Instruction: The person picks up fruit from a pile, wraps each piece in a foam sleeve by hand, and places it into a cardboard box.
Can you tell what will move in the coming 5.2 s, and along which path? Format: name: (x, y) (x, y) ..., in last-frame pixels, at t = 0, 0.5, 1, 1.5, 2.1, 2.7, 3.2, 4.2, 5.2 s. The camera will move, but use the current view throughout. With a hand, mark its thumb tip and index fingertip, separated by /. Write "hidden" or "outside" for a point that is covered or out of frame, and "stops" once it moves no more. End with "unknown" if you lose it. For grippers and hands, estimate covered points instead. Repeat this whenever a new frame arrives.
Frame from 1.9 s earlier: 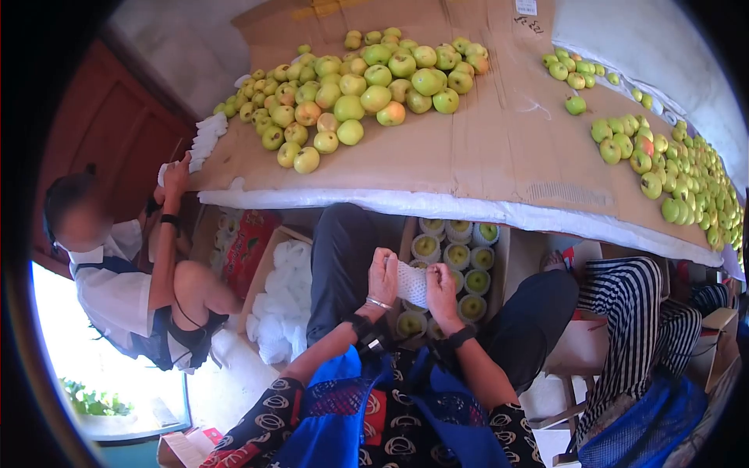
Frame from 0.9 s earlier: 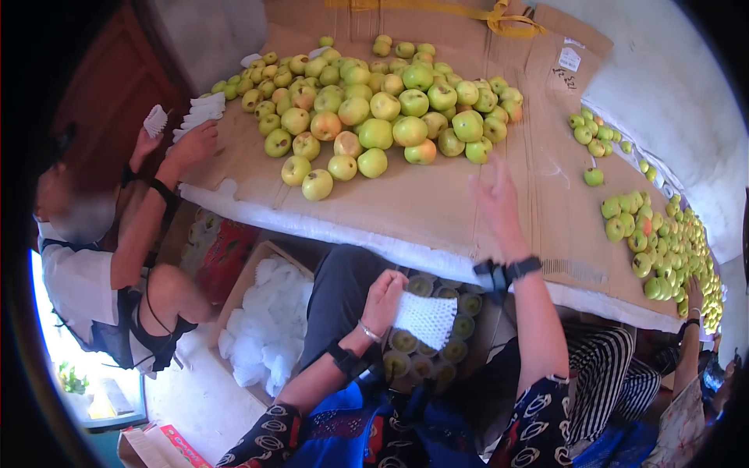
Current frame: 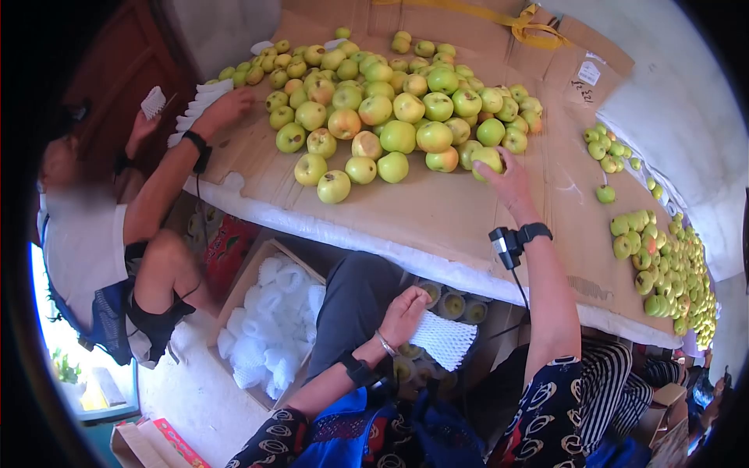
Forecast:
white foam net sleeve: (444, 339) (441, 333) (432, 323) (433, 327) (436, 331) (444, 325) (440, 334) (457, 318) (448, 322)
large green apple: (487, 163) (521, 220) (511, 345) (489, 342) (486, 342) (480, 344) (459, 345) (459, 334) (440, 325)
left hand: (424, 298)/(428, 303) (421, 294)/(428, 300) (421, 299)/(431, 305) (419, 305)/(427, 310) (420, 306)/(427, 311) (423, 305)/(427, 302) (442, 330)/(444, 325) (449, 350)/(446, 334) (438, 332)/(433, 309)
right hand: (476, 166)/(493, 153) (525, 223)/(517, 207) (535, 364)/(514, 331) (515, 350)/(488, 332) (511, 350)/(481, 330) (503, 352)/(479, 333) (478, 353)/(460, 333) (457, 347)/(484, 336) (448, 354)/(449, 351)

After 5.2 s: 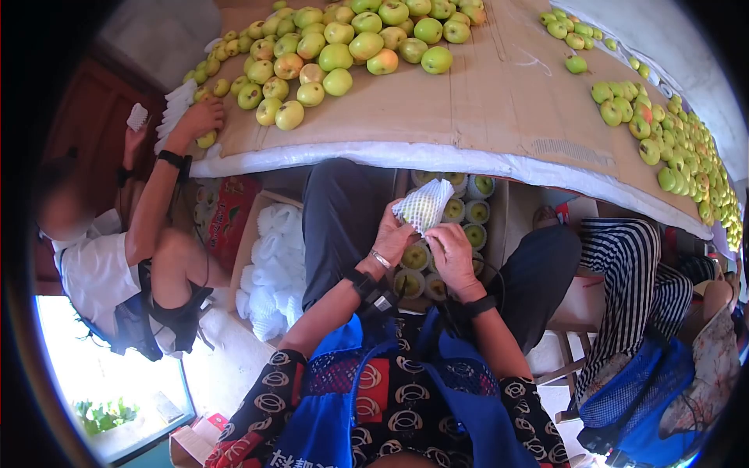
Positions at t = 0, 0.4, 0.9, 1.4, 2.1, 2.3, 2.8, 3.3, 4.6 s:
white foam net sleeve: (425, 205) (430, 208) (443, 213) (440, 213) (429, 235) (428, 240) (420, 233) (413, 230) (424, 233)
large green apple: (420, 213) (425, 218) (441, 220) (440, 217) (426, 231) (426, 237) (417, 232) stops
left hand: (419, 220)/(410, 199) (422, 227)/(408, 201) (418, 224)/(423, 215) (428, 236)/(432, 232) (398, 194)/(416, 192) (402, 208)/(420, 206) (391, 210)/(411, 206) (387, 204)/(416, 203) (394, 202)/(422, 204)
right hand: (432, 239)/(432, 234) (424, 240)/(443, 216) (437, 235)/(446, 216) (442, 232)/(440, 216) (436, 235)/(424, 222) (434, 237)/(422, 224) (420, 240)/(419, 225) (425, 252)/(436, 226) (451, 239)/(453, 231)

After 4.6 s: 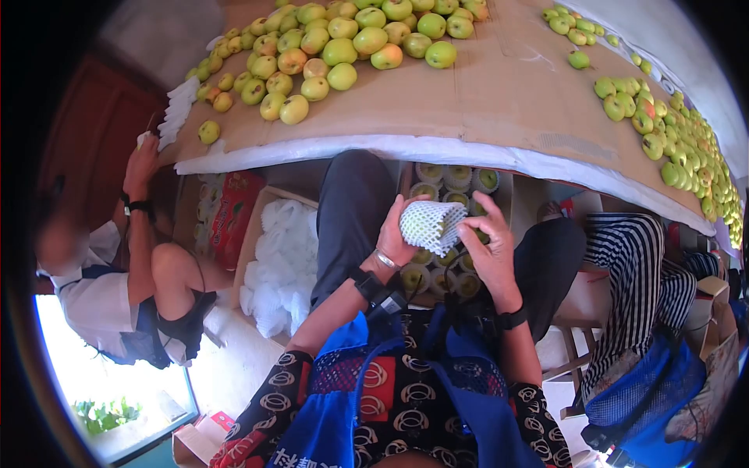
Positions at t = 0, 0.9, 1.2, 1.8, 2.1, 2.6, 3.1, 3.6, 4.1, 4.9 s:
white foam net sleeve: (431, 226) (428, 230) (425, 236) (426, 235) (420, 230) (414, 224) (418, 226) (415, 219) (422, 230) (419, 222)
large green apple: (426, 225) (432, 232) (430, 236) (430, 232) (421, 224) (417, 220) (421, 220) (417, 213) (425, 228) (415, 222)
left hand: (401, 195)/(428, 197) (429, 223)/(435, 217) (424, 217)/(435, 218) (411, 212)/(437, 206) (399, 210)/(428, 207) (396, 208)/(421, 203) (401, 206)/(416, 201) (391, 204)/(414, 195) (401, 210)/(427, 201) (390, 208)/(423, 194)
right hand: (458, 231)/(460, 223) (431, 240)/(443, 211) (425, 244)/(439, 215) (455, 226)/(451, 219) (450, 234)/(444, 223) (435, 245)/(442, 235) (427, 241)/(437, 231) (429, 244)/(437, 238) (452, 226)/(452, 216) (457, 222)/(458, 213)

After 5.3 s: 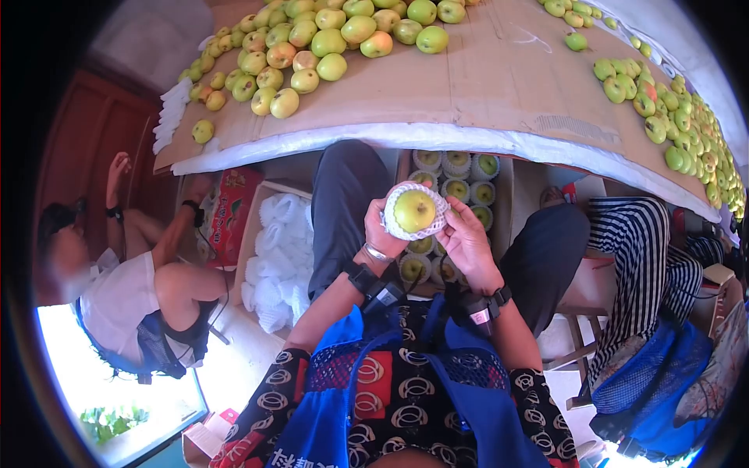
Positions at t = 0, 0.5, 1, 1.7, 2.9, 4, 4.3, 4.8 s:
white foam net sleeve: (414, 212) (414, 215) (418, 219) (422, 227) (419, 222) (433, 211) (424, 217) (480, 189)
large green apple: (414, 212) (413, 214) (421, 219) (424, 226) (418, 222) (433, 211) (424, 217) (480, 188)
left hand: (385, 197)/(415, 181) (387, 199)/(422, 186) (400, 207)/(423, 196) (410, 195)/(435, 200) (402, 196)/(419, 195) (417, 199)/(429, 196) (409, 202)/(419, 203) (421, 208)/(416, 202)
right hand: (451, 211)/(446, 199) (452, 209)/(460, 190) (405, 241)/(438, 184) (416, 244)/(431, 193) (460, 204)/(465, 190) (447, 220)/(455, 191) (438, 221)/(433, 213) (483, 183)/(480, 190)

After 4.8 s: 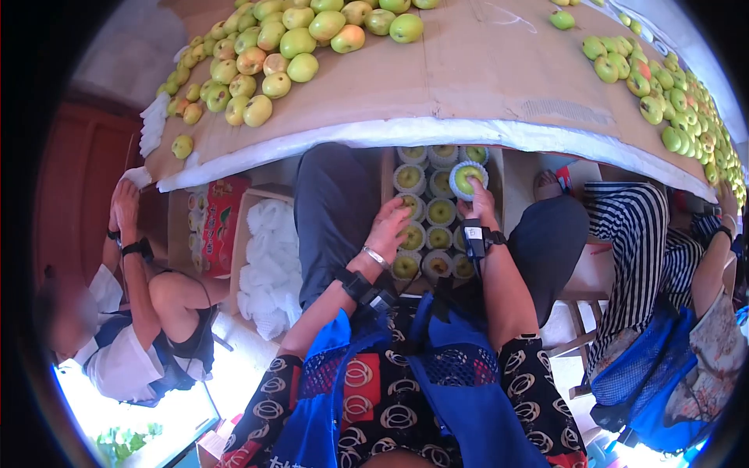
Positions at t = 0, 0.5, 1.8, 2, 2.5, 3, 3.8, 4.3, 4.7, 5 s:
white foam net sleeve: (468, 181) (448, 184) (442, 180) stops
large green apple: (468, 180) (448, 184) (442, 179) stops
white foam net sleeve: hidden hidden hidden hidden hidden hidden hidden hidden (267, 268) (285, 246)
left hand: (405, 209)/(401, 200) (412, 209)/(413, 202) (414, 211)/(419, 206) (415, 211)/(419, 207) (415, 211)/(418, 206) (264, 190)/(268, 175) (309, 269)/(309, 266) (297, 269)/(296, 265) (258, 265)/(251, 262) (265, 235)/(260, 224)
right hand: (470, 175)/(468, 181) (448, 182)/(455, 186) (445, 178)/(461, 178) (443, 177)/(457, 178) (448, 176)/(462, 178) (383, 240)/(388, 222) (384, 257)/(382, 248) (385, 256)/(382, 249) (384, 256)/(382, 249) (378, 243)/(374, 232)

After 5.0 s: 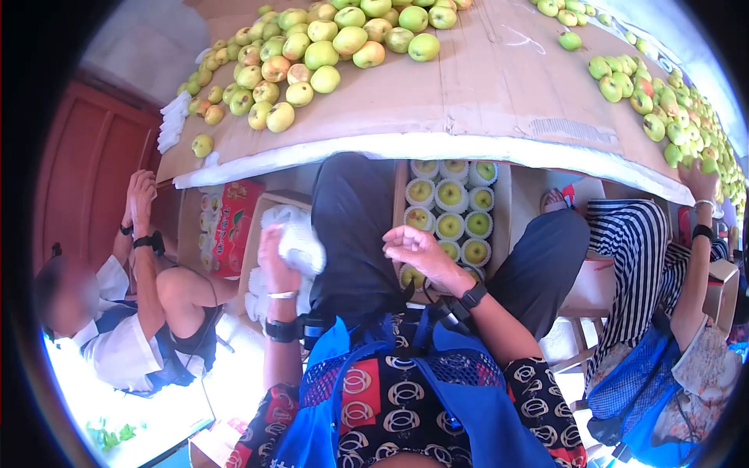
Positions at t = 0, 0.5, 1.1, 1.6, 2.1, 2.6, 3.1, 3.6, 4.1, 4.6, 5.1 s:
white foam net sleeve: (301, 247) (408, 230) (413, 229) (411, 223) (423, 223) (434, 227) (429, 230) (424, 229) (421, 221) (415, 214) (401, 212)
left hand: (283, 235)/(279, 224) (398, 221)/(403, 205) (413, 232)/(405, 213) (412, 229)/(408, 202) (414, 225)/(410, 210) (416, 227)/(411, 223) (429, 235)/(422, 227) (414, 227)/(408, 226) (412, 230)/(409, 226) (414, 232)/(410, 203) (382, 203)/(404, 199)
right hand: (391, 249)/(387, 239) (418, 226)/(418, 219) (429, 223)/(436, 220) (418, 230)/(422, 228) (436, 219)/(441, 220) (444, 221)/(453, 216) (440, 218)/(447, 213) (426, 227)/(437, 212) (422, 234)/(431, 219) (417, 241)/(426, 212) (417, 260)/(413, 238)

